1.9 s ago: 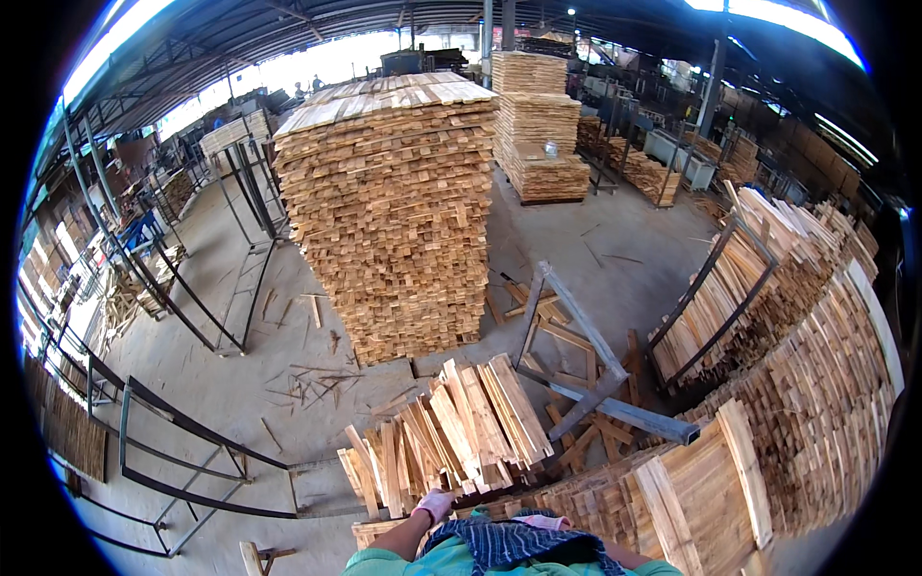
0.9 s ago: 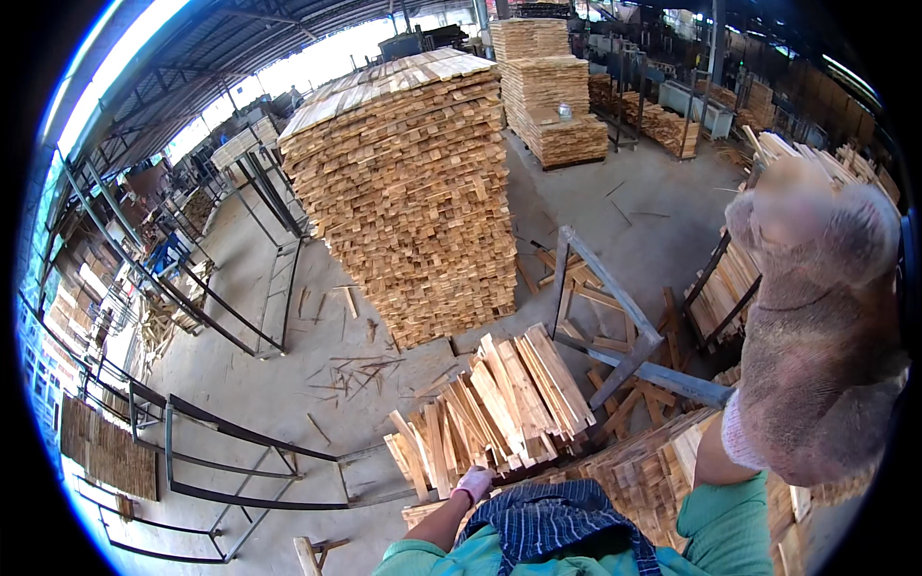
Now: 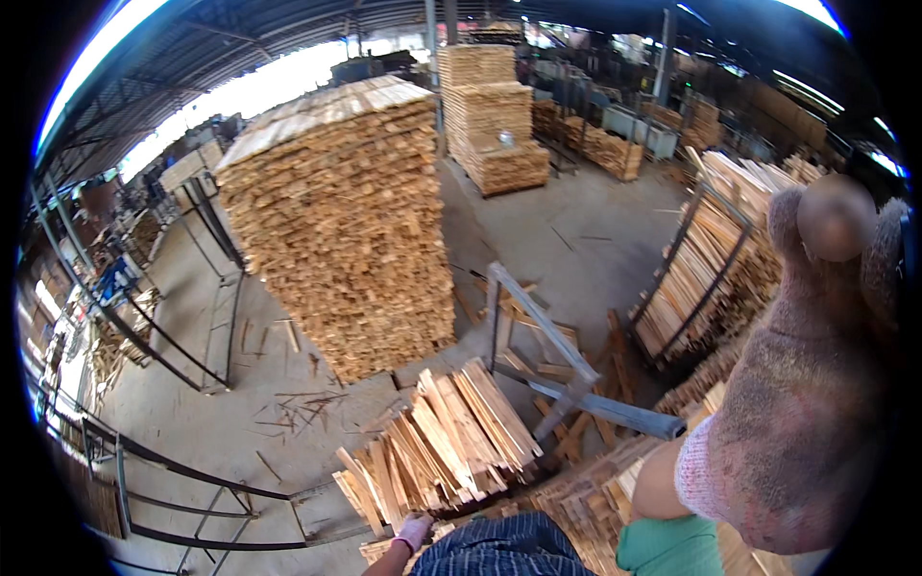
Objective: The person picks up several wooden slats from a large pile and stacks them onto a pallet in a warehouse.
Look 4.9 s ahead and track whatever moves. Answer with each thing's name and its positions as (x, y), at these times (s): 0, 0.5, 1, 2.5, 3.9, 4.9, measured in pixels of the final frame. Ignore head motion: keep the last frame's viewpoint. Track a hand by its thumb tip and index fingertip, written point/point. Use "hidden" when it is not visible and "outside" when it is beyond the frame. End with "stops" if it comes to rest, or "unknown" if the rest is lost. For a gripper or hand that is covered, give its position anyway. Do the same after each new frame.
bundle of wooden slats: (493, 413) (493, 413) (493, 413) (469, 397) (494, 354) (798, 479)
left hand: (431, 518)/(431, 520) (446, 526)/(443, 525) (458, 515)/(455, 516) (476, 458)/(497, 459) (443, 471)/(423, 454) (646, 524)/(640, 472)
right hand: (799, 391)/(844, 256) (661, 400)/(672, 316) (490, 469)/(494, 470) (511, 428)/(506, 421) (466, 438)/(472, 429) (694, 523)/(694, 528)

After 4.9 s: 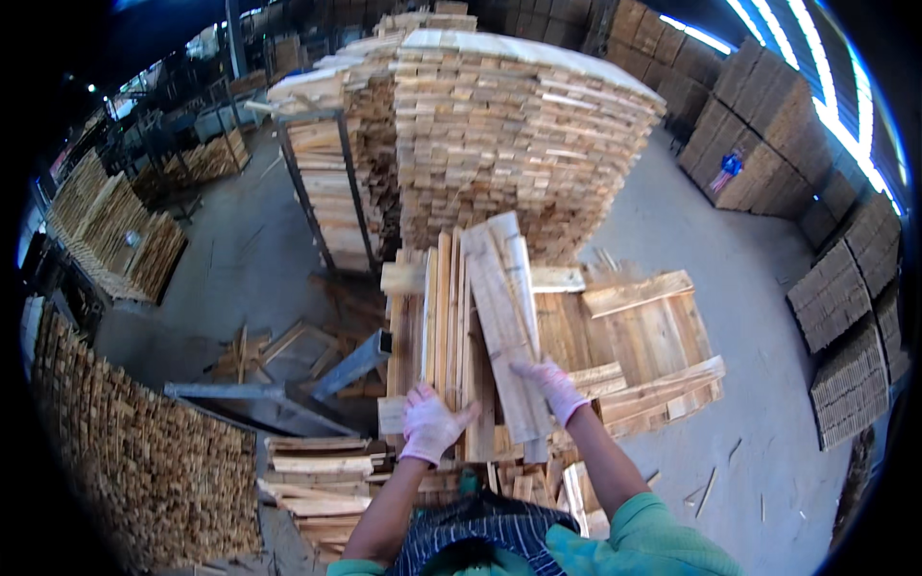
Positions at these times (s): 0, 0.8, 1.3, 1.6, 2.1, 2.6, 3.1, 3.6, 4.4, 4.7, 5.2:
bundle of wooden slats: (478, 338) (464, 337) (461, 332) (465, 331) (454, 331) (437, 340) (453, 330) (454, 338) (436, 344) stops
left hand: (477, 412)/(420, 388) (435, 351)/(410, 346) (433, 368)/(406, 338) (438, 346)/(412, 316) (433, 357)/(396, 337) (394, 368)/(365, 352) (400, 368)/(381, 357) (405, 367)/(381, 368) (370, 468)/(367, 462) (385, 504)/(386, 509) (358, 479)/(358, 493)
right hand: (510, 368)/(524, 357) (509, 344)/(532, 313) (491, 319)/(511, 288) (496, 317)/(510, 293) (479, 320)/(492, 300) (529, 320)/(549, 284) (487, 322)/(523, 291) (537, 316)/(553, 295) (316, 479)/(306, 466) (357, 474)/(350, 466) (349, 438)/(341, 422)

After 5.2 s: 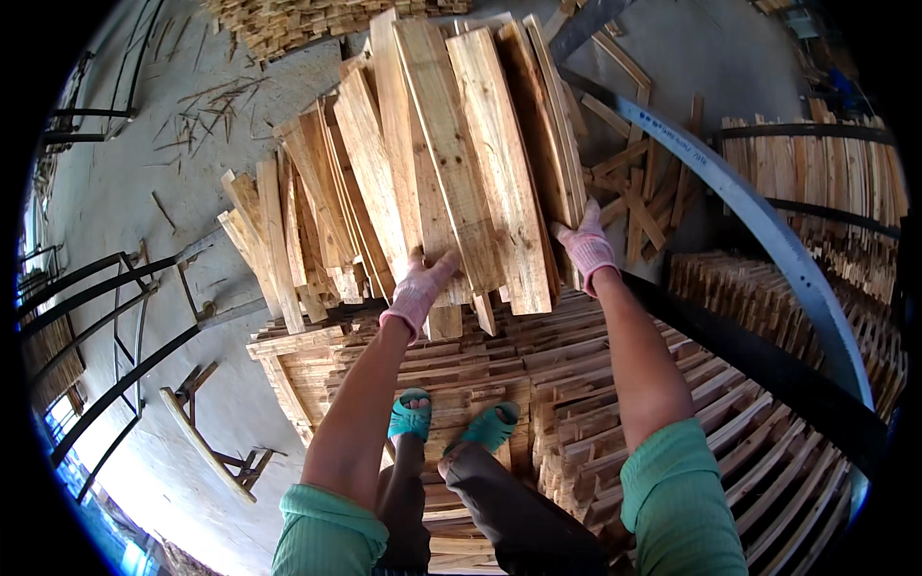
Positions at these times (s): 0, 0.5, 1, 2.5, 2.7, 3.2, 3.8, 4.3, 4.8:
bundle of wooden slats: (490, 173) (506, 170) (474, 181) (405, 418) (395, 439) hidden hidden hidden hidden
left hand: (462, 267)/(416, 252) (480, 260)/(423, 238) (448, 222)/(392, 222) (420, 449)/(434, 431) (417, 470)/(428, 444) outside unknown
right hand: (557, 228)/(588, 203) (559, 247)/(597, 221) (516, 248)/(539, 216) (489, 451)/(470, 428) (488, 465)/(473, 435) outside/(473, 571) unknown

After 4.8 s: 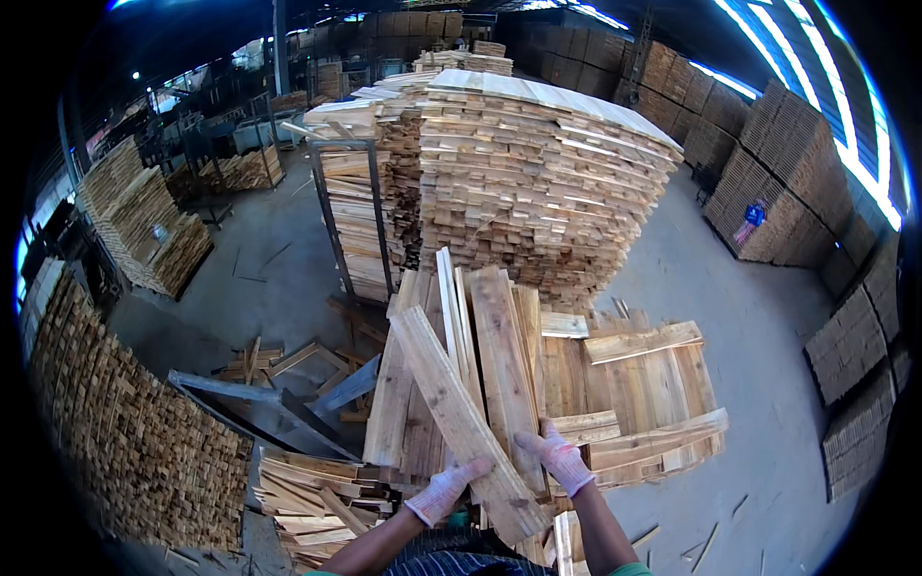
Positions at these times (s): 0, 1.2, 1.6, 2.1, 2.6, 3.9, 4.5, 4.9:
bundle of wooden slats: (475, 382) (496, 379) (476, 377) (477, 375) (474, 371) (477, 382) stops
left hand: (487, 463)/(485, 453) (410, 431)/(380, 406) (409, 432)/(375, 406) (485, 402)/(432, 363) (487, 386)/(445, 348) (401, 383)/(370, 355) (409, 380)/(381, 364) (410, 378)/(386, 364)
right hand: (519, 441)/(536, 417) (573, 405)/(597, 370) (546, 377)/(579, 355) (503, 394)/(537, 359) (505, 390)/(541, 359) (574, 384)/(606, 359) (566, 368)/(593, 344) (561, 371)/(588, 353)

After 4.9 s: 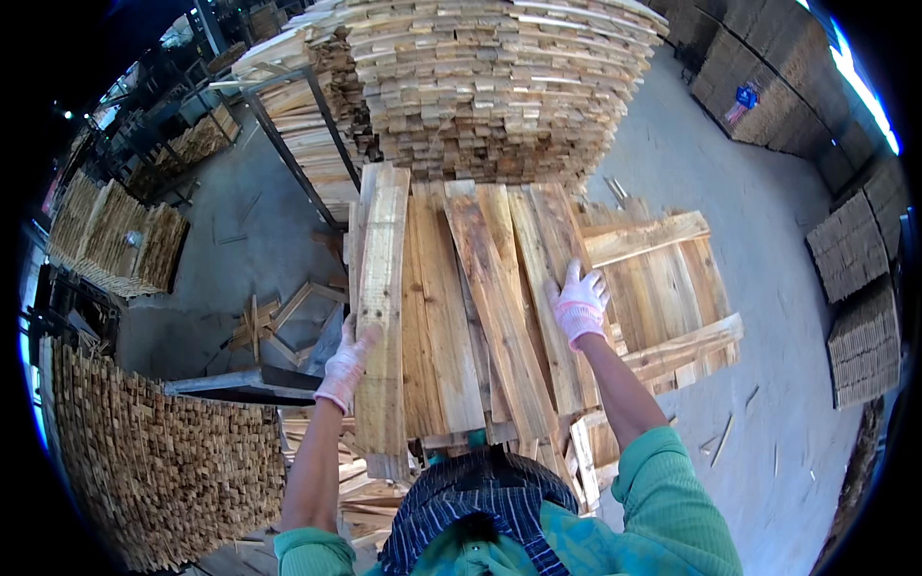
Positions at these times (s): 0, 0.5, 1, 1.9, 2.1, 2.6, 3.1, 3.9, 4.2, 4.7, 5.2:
bundle of wooden slats: (454, 317) (446, 308) (378, 316) (382, 311) (387, 310) (384, 311) (384, 308) (374, 295) (380, 288) (380, 297) (363, 315)
left hand: (377, 327)/(353, 312) (383, 327)/(358, 313) (380, 325)/(359, 313) (381, 329)/(357, 313) (382, 325)/(359, 310) (378, 327)/(357, 314) (381, 325)/(359, 312) (414, 345)/(372, 308) (416, 345)/(379, 302) (410, 340)/(367, 300) (385, 336)/(345, 287)
right hand: (549, 283)/(578, 258) (534, 285)/(557, 255) (492, 305)/(523, 250) (571, 303)/(592, 247) (575, 303)/(593, 249) (504, 314)/(526, 260) (505, 313)/(529, 261) (557, 297)/(586, 253) (595, 292)/(622, 260) (573, 305)/(605, 262) (616, 292)/(636, 259)

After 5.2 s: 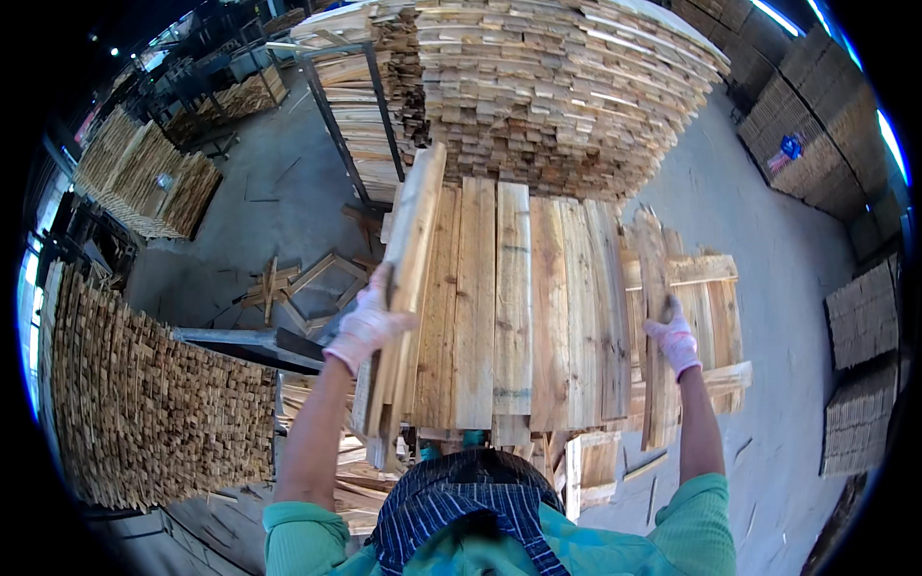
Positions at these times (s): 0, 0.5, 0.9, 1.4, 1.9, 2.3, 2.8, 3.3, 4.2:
bundle of wooden slats: (401, 295) (413, 300) (465, 309) (272, 294) (248, 348) (278, 403) (356, 460) (428, 470) (471, 445)
pair of pale wooden slats: hidden hidden (418, 254) (423, 284) (499, 296) (526, 291) (506, 230) (498, 219) (532, 203)
left hand: (419, 320)/(387, 263) (407, 302)/(388, 266) (473, 307)/(454, 277) (277, 393)/(247, 345) (262, 385)/(272, 355) (312, 428)/(315, 398) (353, 454)/(366, 444) (441, 469)/(461, 465) (498, 439)/(508, 432)
right hand: (646, 324)/(671, 295) (632, 309)/(647, 293) (471, 273)/(483, 261) (405, 242)/(443, 216) (470, 277)/(475, 232) (539, 314)/(525, 265) (520, 258)/(497, 215) (510, 233)/(481, 198) (498, 170)/(489, 163)

